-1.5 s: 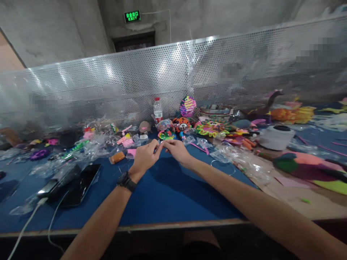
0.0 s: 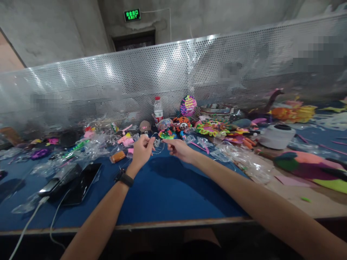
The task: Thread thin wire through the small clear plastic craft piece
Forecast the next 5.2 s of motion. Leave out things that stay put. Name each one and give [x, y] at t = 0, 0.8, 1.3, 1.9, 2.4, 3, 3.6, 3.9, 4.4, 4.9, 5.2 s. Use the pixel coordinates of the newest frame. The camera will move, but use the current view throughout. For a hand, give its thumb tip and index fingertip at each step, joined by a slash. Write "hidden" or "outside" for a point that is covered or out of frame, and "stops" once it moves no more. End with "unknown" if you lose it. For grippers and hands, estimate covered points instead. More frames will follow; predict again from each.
thin wire with clear plastic craft piece: [157, 144] [162, 157] [162, 157] [163, 158] [162, 159] [161, 159] [160, 160] [157, 151] [157, 148] [157, 149] [159, 151]
left hand: [156, 137]/[151, 145] [160, 153]/[155, 150] [160, 154]/[154, 154] [161, 156]/[154, 157] [155, 152]/[153, 156] [153, 154]/[154, 155] [153, 153]/[153, 156] [153, 142]/[153, 144] [151, 138]/[151, 141] [152, 139]/[151, 143] [154, 143]/[154, 148]
right hand: [162, 140]/[164, 143] [165, 153]/[165, 155] [164, 153]/[167, 155] [164, 153]/[167, 157] [164, 154]/[167, 158] [165, 154]/[166, 158] [164, 155]/[166, 158] [162, 147]/[164, 154] [162, 141]/[161, 143] [161, 141]/[161, 145] [163, 144]/[162, 149]

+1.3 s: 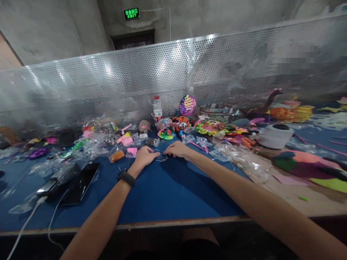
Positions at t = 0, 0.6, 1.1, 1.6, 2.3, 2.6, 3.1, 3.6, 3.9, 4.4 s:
thin wire with clear plastic craft piece: [161, 157] [162, 157] [161, 158] [160, 158] [160, 159] [156, 151] [156, 148] [156, 148] [158, 150] [158, 156]
left hand: [159, 154]/[154, 153] [161, 155]/[154, 156] [155, 151]/[153, 156] [152, 153]/[154, 155] [153, 153]/[153, 155] [152, 141]/[152, 144] [151, 138]/[151, 141] [151, 138]/[150, 143] [153, 143]/[153, 148] [133, 164]/[138, 164]
right hand: [163, 153]/[166, 155] [164, 153]/[167, 156] [164, 154]/[166, 157] [164, 154]/[165, 157] [164, 154]/[165, 158] [161, 146]/[164, 153] [161, 141]/[160, 143] [160, 141]/[160, 145] [162, 144]/[161, 148] [165, 150]/[162, 151]

